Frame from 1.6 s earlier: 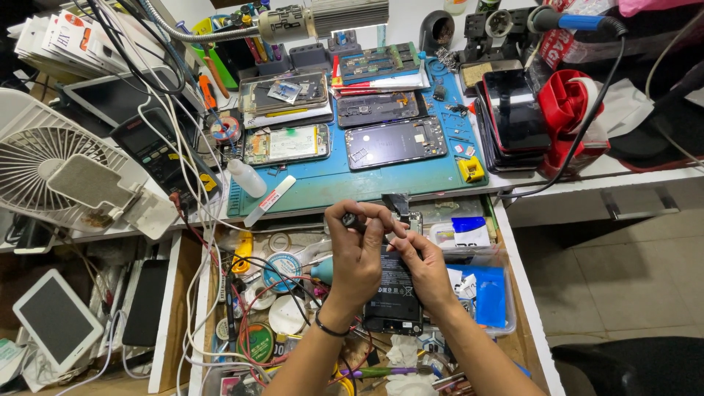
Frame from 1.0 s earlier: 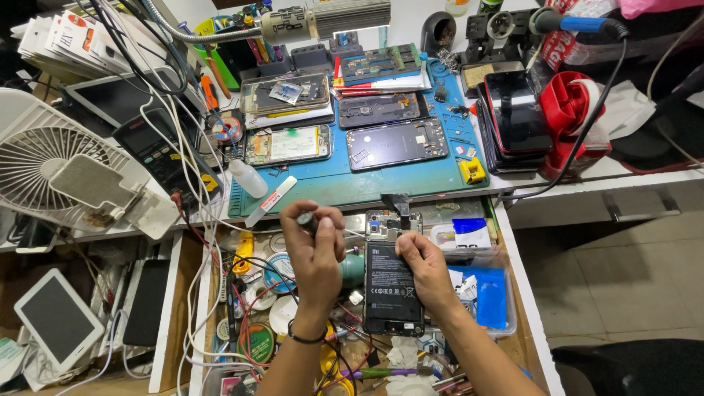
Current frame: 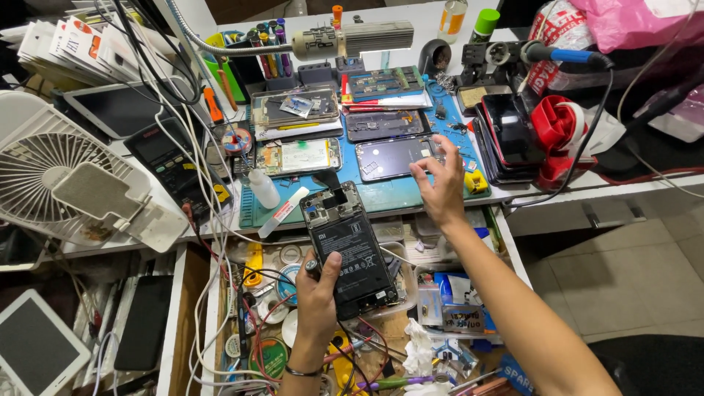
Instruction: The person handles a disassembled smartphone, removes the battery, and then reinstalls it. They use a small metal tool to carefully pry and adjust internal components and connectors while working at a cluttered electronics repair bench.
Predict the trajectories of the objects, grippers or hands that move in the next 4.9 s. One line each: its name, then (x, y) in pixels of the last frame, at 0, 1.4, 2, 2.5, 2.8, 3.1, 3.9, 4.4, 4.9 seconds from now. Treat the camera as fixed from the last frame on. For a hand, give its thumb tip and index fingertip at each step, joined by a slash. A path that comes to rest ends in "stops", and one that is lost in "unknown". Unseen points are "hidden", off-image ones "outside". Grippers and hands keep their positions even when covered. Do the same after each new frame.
opened smartphone with black battery: (349, 251) (399, 277) (396, 282) (399, 281) (398, 282) (398, 284) (402, 278) (402, 273) (407, 273)
small dark precision screwdriver: (312, 267) (302, 262) (390, 242) (392, 243) (391, 244) (422, 262) (427, 252) (430, 237) (426, 233)
left hand: (335, 252)/(343, 251) (322, 262)/(325, 252) (405, 239)/(396, 239) (408, 240)/(401, 238) (409, 241)/(401, 239) (428, 248)/(425, 244) (413, 257)/(429, 251) (429, 238)/(430, 229) (442, 235)/(417, 226)
right hand: (411, 164)/(416, 170) (409, 263)/(405, 234) (404, 263)/(407, 233) (406, 264)/(408, 231) (405, 264)/(407, 233) (400, 266)/(399, 235) (414, 259)/(416, 226) stops

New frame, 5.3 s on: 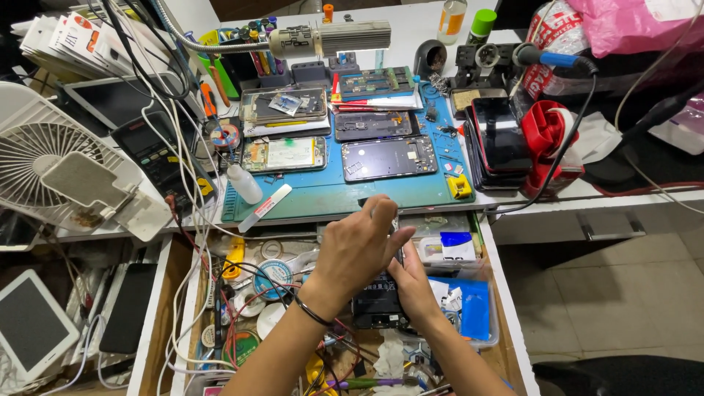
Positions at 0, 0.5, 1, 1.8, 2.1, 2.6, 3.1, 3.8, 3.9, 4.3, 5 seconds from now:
small dark precision screwdriver: (395, 228) (393, 226) (395, 224) (381, 220) (343, 214) (328, 213) (333, 214) (335, 214) (344, 219) (358, 211) (346, 210)
left hand: (414, 230)/(385, 220) (412, 228)/(384, 220) (399, 228)/(395, 217) (384, 229)/(390, 205) (339, 205)/(336, 194) (329, 203)/(333, 206) (334, 207)/(339, 207) (336, 208)/(340, 208) (345, 213)/(350, 210) (351, 219)/(357, 208) (363, 211)/(347, 197)
right hand: (385, 252)/(396, 222) (390, 254)/(398, 220) (397, 256)/(399, 226) (390, 252)/(391, 221) (393, 253)/(391, 226) (387, 261)/(388, 236) stops

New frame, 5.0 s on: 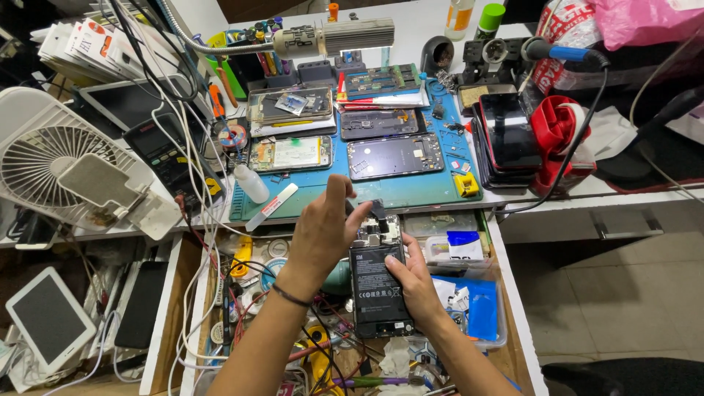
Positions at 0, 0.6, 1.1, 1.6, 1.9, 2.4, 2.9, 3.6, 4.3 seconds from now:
small dark precision screwdriver: (350, 209) (354, 212) (358, 206) (357, 204) (359, 206) (362, 205) (365, 201) (349, 202) (370, 204)
left hand: (368, 209)/(351, 196) (370, 205)/(349, 198) (378, 206)/(353, 199) (379, 206)/(350, 192) (381, 205)/(352, 192) (381, 206)/(357, 190) (353, 212)/(360, 197) (369, 203)/(345, 193) (363, 210)/(367, 197)
right hand: (388, 260)/(389, 235) (390, 257)/(392, 233) (393, 252)/(394, 232) (393, 252)/(394, 232) (393, 253)/(394, 231) (392, 253)/(395, 230) (392, 253)/(394, 230) (389, 254)/(406, 214) (393, 257)/(426, 206)

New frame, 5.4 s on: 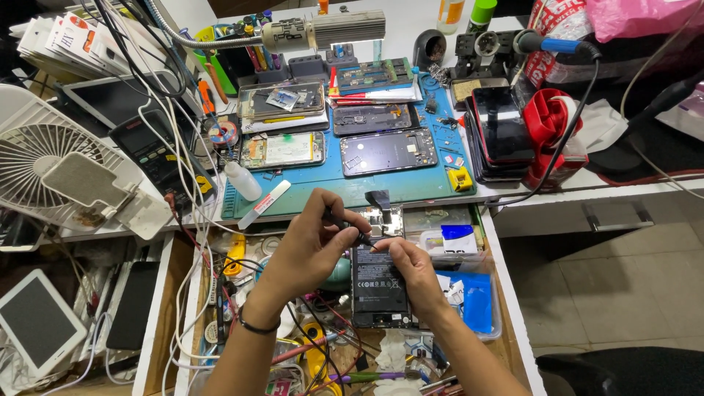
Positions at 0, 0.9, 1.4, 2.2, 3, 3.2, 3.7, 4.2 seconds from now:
small dark precision screwdriver: (349, 229) (337, 222) (377, 223) (355, 210) stops
left hand: (354, 230)/(343, 218) (351, 220)/(346, 214) (354, 250)/(375, 224) (377, 211)/(349, 201) (383, 214)/(351, 201) (382, 212)/(356, 194) (376, 213)/(356, 197) (375, 208)/(349, 193)
right hand: (389, 246)/(371, 249) (375, 257)/(372, 268) (375, 256)/(374, 268) (377, 252)/(377, 264) stops

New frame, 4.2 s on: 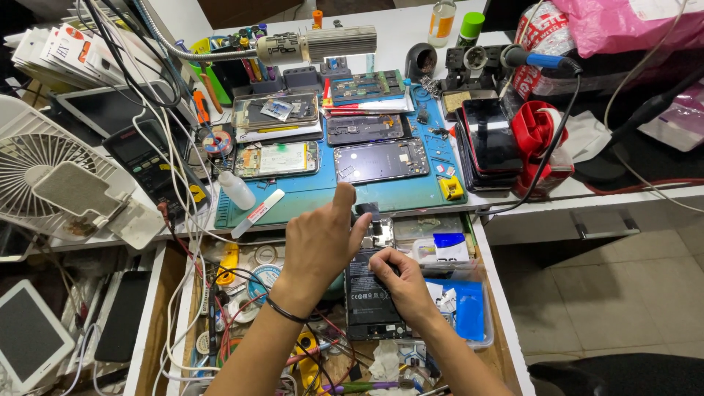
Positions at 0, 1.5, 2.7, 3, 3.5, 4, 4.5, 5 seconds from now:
small dark precision screwdriver: (354, 219) (347, 214) (357, 213) (346, 215) (347, 215) (369, 219) (369, 216) (369, 212)
left hand: (370, 216)/(343, 202) (354, 217)/(357, 199) (365, 216)/(362, 205) (359, 214)/(354, 205) (361, 215)/(355, 206) (366, 225)/(374, 218) (377, 224)/(370, 210) (383, 210)/(361, 198)

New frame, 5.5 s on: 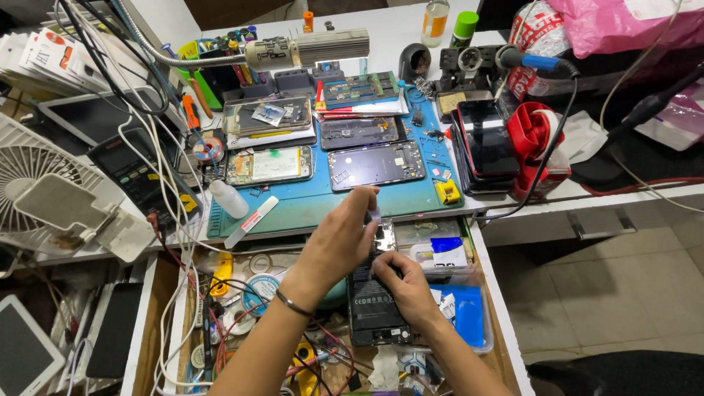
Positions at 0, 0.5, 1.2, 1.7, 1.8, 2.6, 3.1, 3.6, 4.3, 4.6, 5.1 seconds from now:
left hand: (376, 223)/(374, 208) (375, 223)/(369, 214) (389, 219)/(361, 209) (388, 217)/(359, 207) (386, 217)/(357, 204) (385, 217)/(357, 203) (386, 220)/(365, 205) (387, 219)/(359, 206) (381, 221)/(363, 205) (370, 226)/(373, 209) (377, 224)/(363, 209)

